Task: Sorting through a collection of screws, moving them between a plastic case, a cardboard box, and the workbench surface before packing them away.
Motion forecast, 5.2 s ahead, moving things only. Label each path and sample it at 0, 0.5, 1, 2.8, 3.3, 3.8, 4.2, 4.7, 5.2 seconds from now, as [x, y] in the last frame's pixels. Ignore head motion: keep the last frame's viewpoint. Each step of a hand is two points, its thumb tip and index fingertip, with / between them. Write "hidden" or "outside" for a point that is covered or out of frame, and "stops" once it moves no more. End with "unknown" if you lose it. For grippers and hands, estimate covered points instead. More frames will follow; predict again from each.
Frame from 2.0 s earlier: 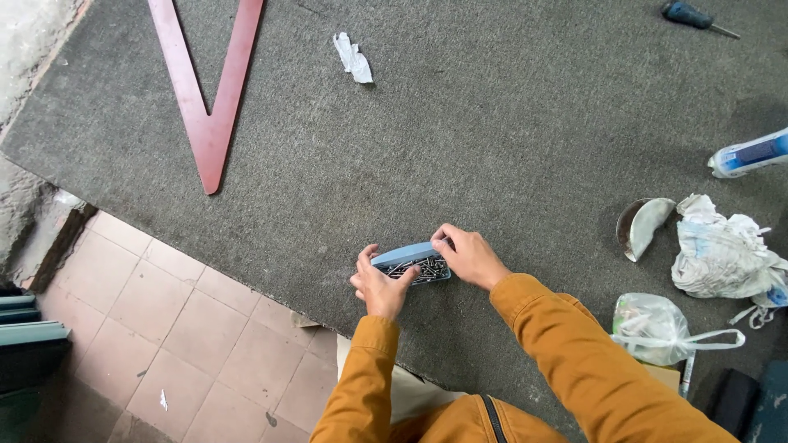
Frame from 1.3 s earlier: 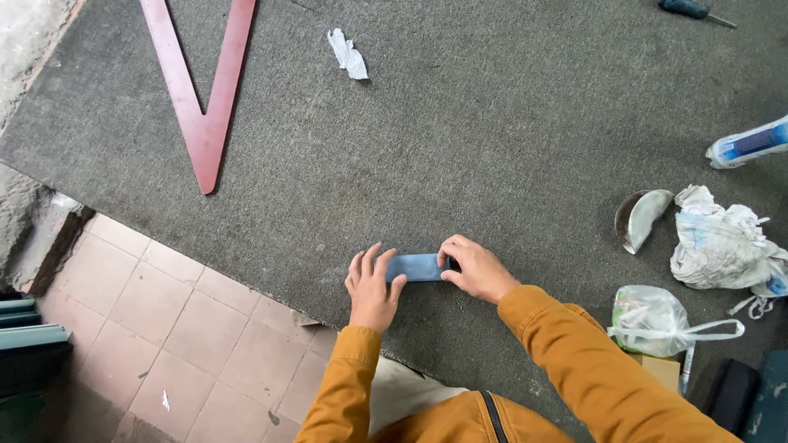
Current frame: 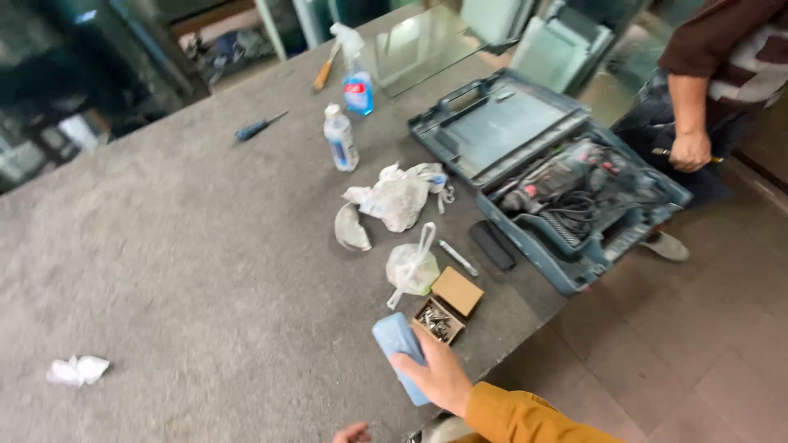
blue plastic screw case: [403, 357] [554, 405] [550, 243] [547, 252] stops
white marker with blue cap: hidden hidden hidden [500, 203] [494, 197] [502, 195] [461, 192] [439, 194] [439, 194]
white marker with green tip: [458, 257] [458, 257] [458, 257] [458, 257] [458, 257] [458, 257] [458, 257] [458, 257] [447, 209]
right hand: [393, 351]/[392, 330] [554, 394]/[549, 402] [563, 261]/[565, 234] unknown

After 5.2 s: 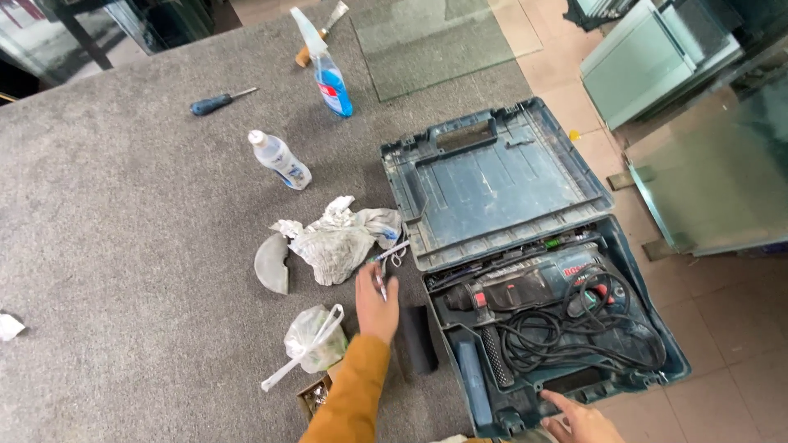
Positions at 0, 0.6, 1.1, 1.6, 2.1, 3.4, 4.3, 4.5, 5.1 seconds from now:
small cardboard box of screws: [316, 396] [316, 396] [316, 396] [305, 414] [301, 428] [304, 423] [316, 418] stops
brown cardboard box lid: [336, 370] [336, 370] [336, 370] [344, 378] [371, 372] [382, 384] stops
small knotted plastic bag: [315, 338] [315, 338] [315, 338] [315, 338] [315, 338] [303, 340] [552, 339] [541, 331] [532, 321]
black rolled pouch: [419, 340] [419, 340] [419, 340] [419, 340] [419, 340] [387, 319] [402, 323] stops
left hand: [391, 281]/[377, 265] [415, 254]/[411, 235] [349, 430]/[330, 397] outside/[318, 396] outside outside/[314, 411] [366, 383]/[375, 366] [368, 385]/[375, 371] [400, 382]/[413, 367]
right hand: [539, 414]/[540, 392] [575, 410]/[572, 387] [508, 427]/[498, 398] [331, 413]/[332, 358] [343, 410]/[352, 355] [309, 360]/[305, 331] [551, 383]/[561, 348] [539, 354]/[559, 315] [512, 332]/[535, 308]

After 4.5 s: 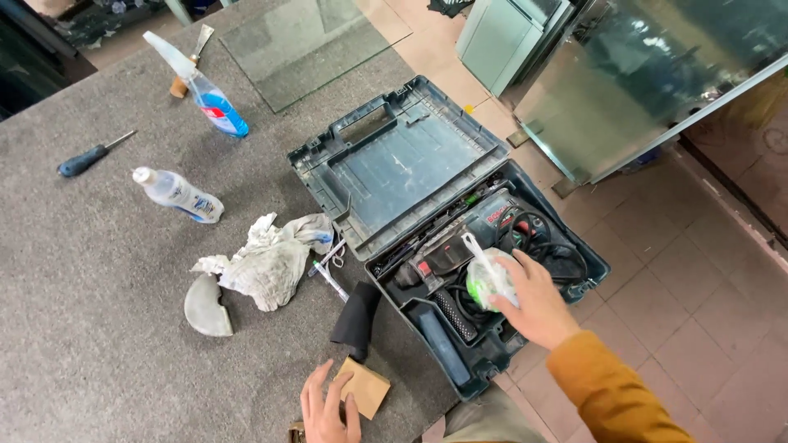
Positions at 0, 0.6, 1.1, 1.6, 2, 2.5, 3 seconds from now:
dark teal drill case: [443, 225] [443, 225] [443, 225] [443, 225] [451, 213] [465, 217] [467, 220]
left hand: [348, 390]/[352, 374] [379, 373]/[386, 354] [415, 332]/[419, 313] [340, 220]/[317, 225] [336, 202]/[341, 205] [353, 206]/[346, 187] [372, 239]/[350, 205]
right hand: [493, 299]/[499, 259] [467, 291]/[480, 263] [469, 287]/[480, 249] [463, 300]/[473, 258] [464, 304]/[471, 275] [489, 302]/[487, 278] [495, 341]/[491, 310]

